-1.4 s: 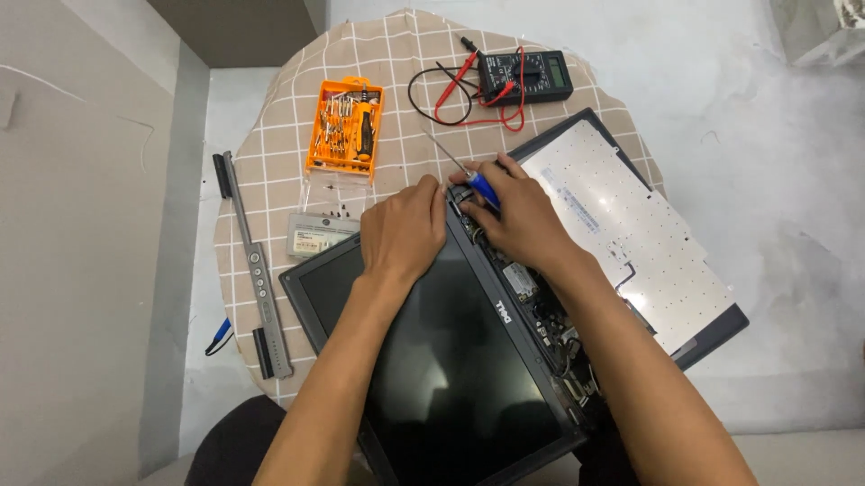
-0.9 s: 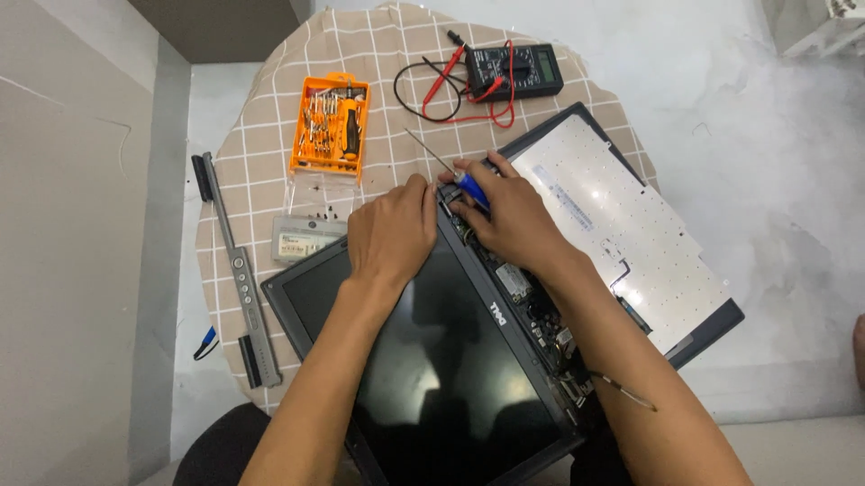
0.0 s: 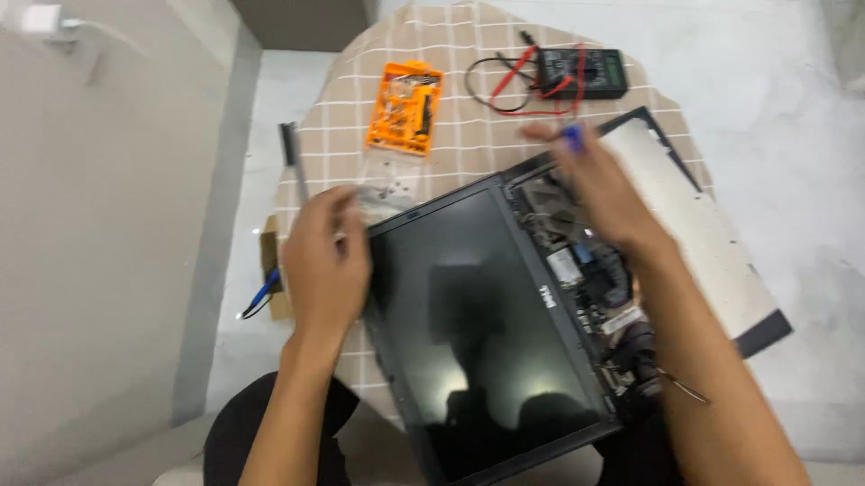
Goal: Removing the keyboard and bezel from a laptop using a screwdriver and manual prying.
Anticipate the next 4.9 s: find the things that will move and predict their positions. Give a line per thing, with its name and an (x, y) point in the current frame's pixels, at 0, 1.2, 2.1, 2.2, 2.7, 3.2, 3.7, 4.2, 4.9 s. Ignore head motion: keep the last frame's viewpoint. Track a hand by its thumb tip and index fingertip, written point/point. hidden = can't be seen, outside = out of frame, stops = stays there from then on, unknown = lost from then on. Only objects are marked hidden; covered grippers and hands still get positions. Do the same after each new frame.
blue-handled screwdriver: (573, 136) (397, 219) hidden hidden hidden hidden hidden hidden hidden
opened laptop base with loose keyboard: (642, 257) (603, 239) (595, 236) (600, 236) (599, 238) (603, 239) (594, 244) (594, 278) (600, 281)
left hand: (357, 214)/(357, 197) (353, 241)/(364, 245) (355, 240)/(368, 244) (352, 241)/(367, 243) (355, 241)/(371, 249) (356, 243)/(373, 248) (356, 251)/(359, 260) (359, 249)/(380, 253) (357, 244)/(379, 238)
right hand: (554, 147)/(534, 143) (385, 227)/(409, 206) (355, 225)/(389, 206) (347, 216)/(383, 195) (359, 204)/(364, 191) (359, 214)/(364, 201) (358, 222)/(368, 215) (359, 232)/(378, 226) (362, 230)/(413, 209)

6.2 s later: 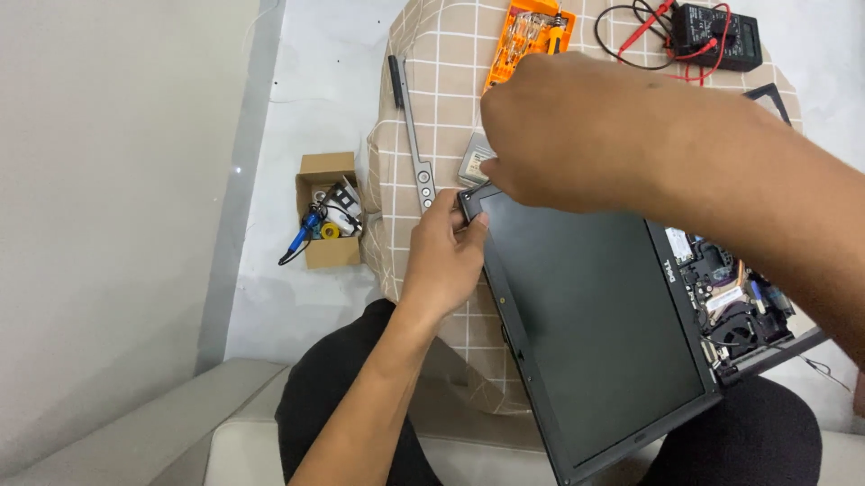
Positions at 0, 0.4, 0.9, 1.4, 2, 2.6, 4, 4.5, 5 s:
blue-handled screwdriver: hidden hidden hidden (523, 150) (560, 157) (522, 165) (559, 187) (627, 316) (744, 349)
laptop screen with gray Dell lid: (592, 313) (592, 313) (590, 311) (587, 307) (594, 309) (594, 310) (587, 307) (587, 302) (567, 289)
opened laptop base with loose keyboard: (743, 257) (741, 251) (739, 244) (736, 242) (744, 247) (742, 253) (752, 287) (778, 253) (755, 254)
left hand: (482, 222)/(478, 198) (480, 223)/(478, 202) (481, 222)/(474, 192) (485, 213)/(479, 181) (486, 211)/(485, 182) (485, 214)/(483, 184) (486, 210)/(480, 180) (485, 285)/(475, 230) (481, 292)/(459, 246)
right hand: (504, 159)/(543, 134) (508, 181)/(554, 158) (555, 158)/(557, 164) (537, 155)/(534, 139) (573, 143)/(588, 135) (537, 138)/(580, 136) (582, 183)/(573, 166) (640, 332)/(637, 301) (756, 367)/(738, 348)

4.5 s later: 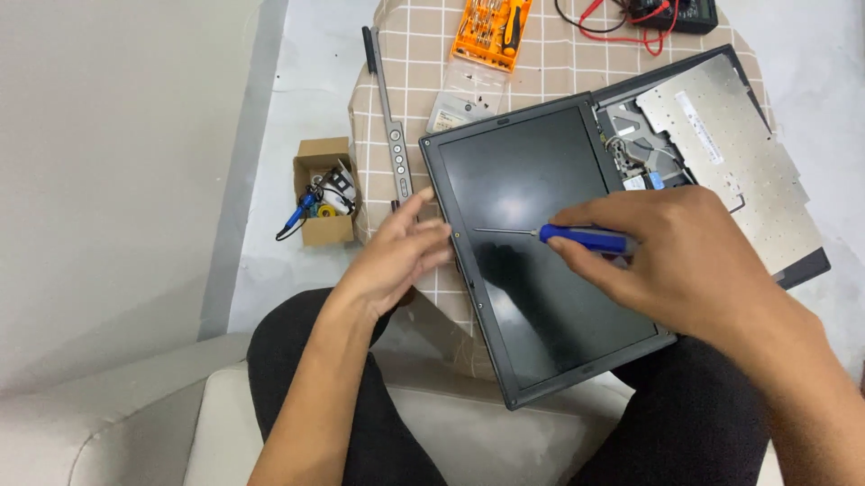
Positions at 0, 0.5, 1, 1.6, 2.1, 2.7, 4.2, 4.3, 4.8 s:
blue-handled screwdriver: (557, 235) (684, 278) (818, 332) (843, 279) outside outside (851, 272) (840, 267) (757, 248)
laptop screen with gray Dell lid: (543, 246) (529, 240) (528, 247) (719, 234) (765, 177) (690, 191) (686, 184) (672, 190) (636, 230)
opened laptop base with loose keyboard: (703, 182) (693, 192) (716, 197) (689, 193) (681, 201) (674, 210) (665, 208) (654, 215) (613, 289)
left hand: (447, 231)/(443, 189) (447, 243)/(430, 206) (461, 210)/(451, 200) (726, 102)/outside (854, 35)/(827, 31) (528, 132)/(544, 87) (572, 101)/(571, 60) (561, 108)/(557, 63) (497, 194)/(465, 143)
right hand: (567, 246)/(567, 222) (695, 292)/(680, 279) (773, 319)/(767, 332) (805, 270)/(815, 262) outside (820, 273)/(849, 290) (815, 260)/(801, 274) (806, 255)/(788, 274) (738, 255)/(708, 268)

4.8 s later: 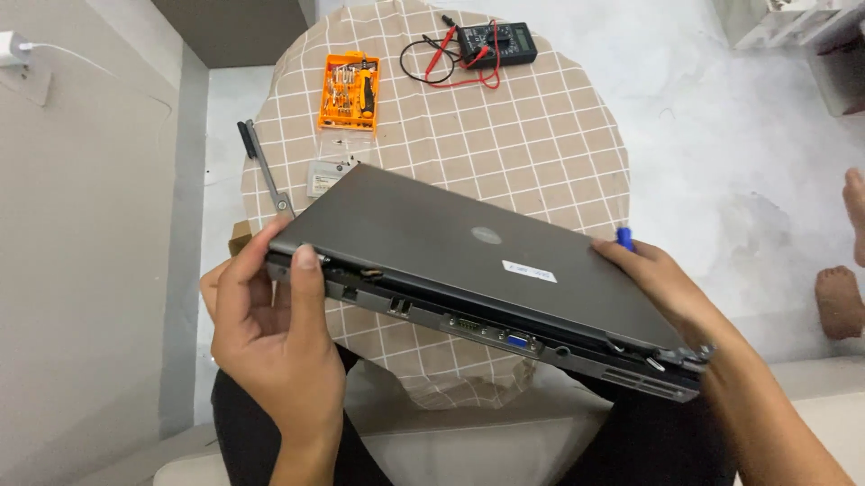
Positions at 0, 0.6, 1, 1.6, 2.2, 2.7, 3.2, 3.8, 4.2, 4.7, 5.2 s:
blue-handled screwdriver: (624, 235) (606, 243) (611, 230) (690, 34) (362, 148) (280, 159) (254, 164) (262, 170) (322, 178) (330, 193) (332, 189)
laptop screen with gray Dell lid: (487, 250) (530, 268) (538, 262) (516, 224) (487, 232) (528, 242) (514, 237) (470, 222) (467, 223) (478, 220) (480, 222)
opened laptop base with loose keyboard: (480, 304) (532, 310) (548, 297) (521, 260) (506, 271) (515, 282) (515, 277) (510, 262) (514, 262) stops
left hand: (314, 260)/(280, 227) (412, 325)/(315, 254) (419, 318)/(340, 263) (413, 274)/(357, 224) (417, 278)/(364, 224) (417, 275)/(361, 216) (422, 279)/(366, 223) (411, 269)/(357, 217) stops
right hand: (604, 246)/(598, 260) (599, 256)/(594, 285) (613, 244)/(604, 253) (700, 68)/(686, 64) (362, 104)/(366, 75) (246, 157)/(260, 104) (236, 177)/(219, 137) (229, 167)/(228, 109) (268, 127)/(360, 76) (309, 127)/(363, 86) (352, 172)/(363, 123)

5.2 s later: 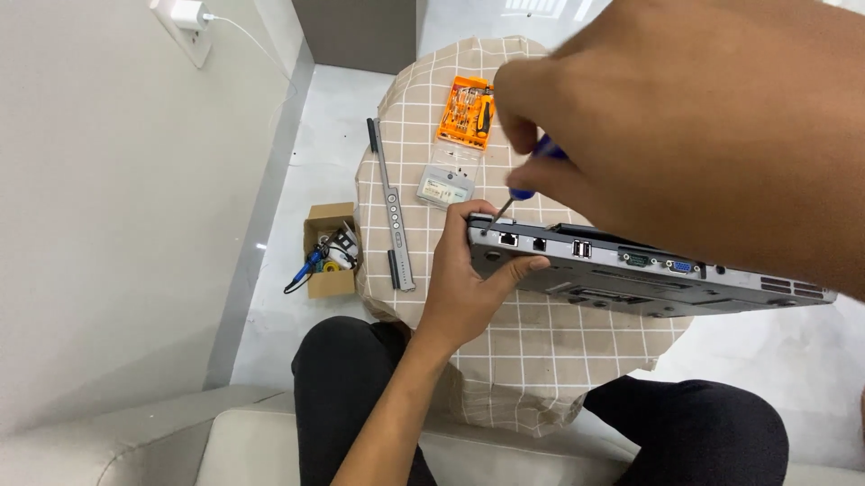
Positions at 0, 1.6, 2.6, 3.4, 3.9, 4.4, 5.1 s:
blue-handled screwdriver: (527, 182) (519, 128) (572, 116) (740, 324) (777, 311) (747, 274) (706, 272)
laptop screen with gray Dell lid: (615, 238) (628, 269) (625, 264) (588, 319) (605, 296) (596, 231) (583, 227)
opened laptop base with loose keyboard: (646, 277) (616, 272) (599, 234) (616, 385) (644, 365) (614, 246) (603, 237)
left hand: (546, 267)/(499, 212) (544, 432)/(502, 367) (543, 306)/(503, 249) (510, 387)/(477, 329) (529, 362)/(505, 328) (506, 229)/(492, 190) (500, 224)/(493, 196)
right hand: (555, 171)/(571, 136) (728, 128)/(721, 121) (593, 143)/(623, 130) (732, 329)/(714, 358) (768, 331)/(746, 323) (715, 283)/(705, 283) (674, 276)/(680, 287)

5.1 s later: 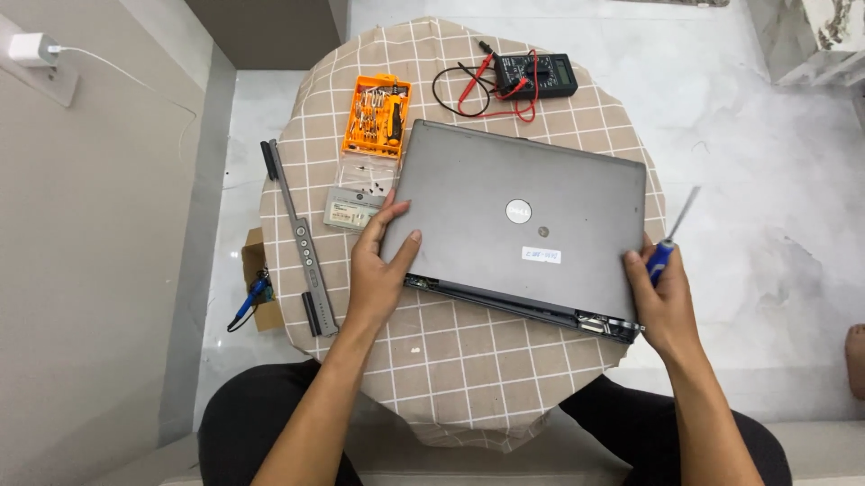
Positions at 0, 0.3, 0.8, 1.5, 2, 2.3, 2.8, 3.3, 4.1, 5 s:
blue-handled screwdriver: (665, 248) (654, 246) (647, 248) (731, 249) (778, 257) (777, 225) (765, 176) (815, 174) (833, 192) (780, 417)
laptop screen with gray Dell lid: (520, 220) (520, 221) (518, 222) (541, 197) (555, 200) (559, 169) (562, 124) (583, 116) (583, 136) (519, 366)
left hand: (420, 235)/(409, 203) (417, 235)/(413, 208) (410, 234)/(412, 204) (413, 236)/(389, 178) (421, 236)/(395, 175) (423, 209)/(404, 155) (429, 170)/(410, 114) (441, 164)/(415, 100) (433, 184)/(406, 121) (389, 326)/(396, 307)
right hand: (631, 257)/(639, 268) (617, 258)/(631, 269) (600, 268)/(622, 273) (655, 252)/(684, 262) (690, 254)/(729, 269) (689, 229)/(731, 243) (682, 184)/(720, 199) (721, 172)/(763, 200) (738, 188)/(776, 219) (704, 426)/(726, 422)

